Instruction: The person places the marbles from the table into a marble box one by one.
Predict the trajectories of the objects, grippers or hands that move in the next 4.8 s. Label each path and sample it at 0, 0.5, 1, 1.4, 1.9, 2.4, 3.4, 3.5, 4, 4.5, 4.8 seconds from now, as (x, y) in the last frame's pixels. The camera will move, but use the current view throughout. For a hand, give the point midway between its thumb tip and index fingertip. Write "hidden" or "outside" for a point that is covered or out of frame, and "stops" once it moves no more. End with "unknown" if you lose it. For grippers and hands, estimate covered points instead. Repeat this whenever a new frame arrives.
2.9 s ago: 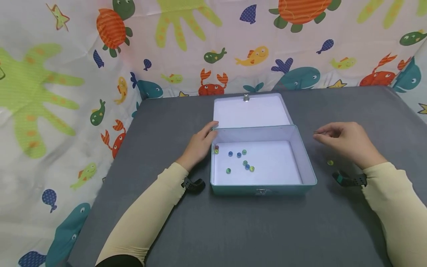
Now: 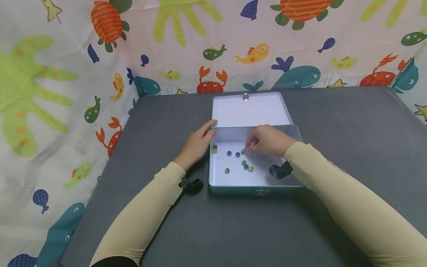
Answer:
reddish glass marble: hidden (248, 153) (248, 153) (252, 165) stops
right hand: (249, 150) (250, 154) (249, 154) (247, 149) (249, 147) (249, 140) (268, 135) (272, 135) (294, 143) (314, 150) (320, 156)

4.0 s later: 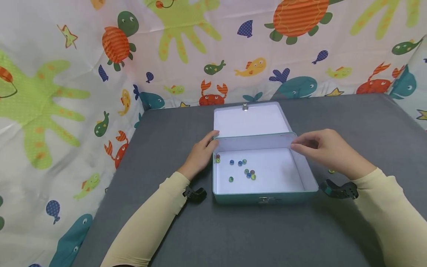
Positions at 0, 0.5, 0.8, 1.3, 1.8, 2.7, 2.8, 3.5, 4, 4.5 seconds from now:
yellow-green glass marble: (332, 171) (332, 171) (332, 171) (332, 171) (334, 168) (328, 165) (327, 163) (312, 139) (294, 131) (272, 127)
right hand: (292, 149) (312, 156) (319, 162) (328, 165) (331, 169) (325, 167) (325, 164) (311, 142) (293, 133) (273, 130)

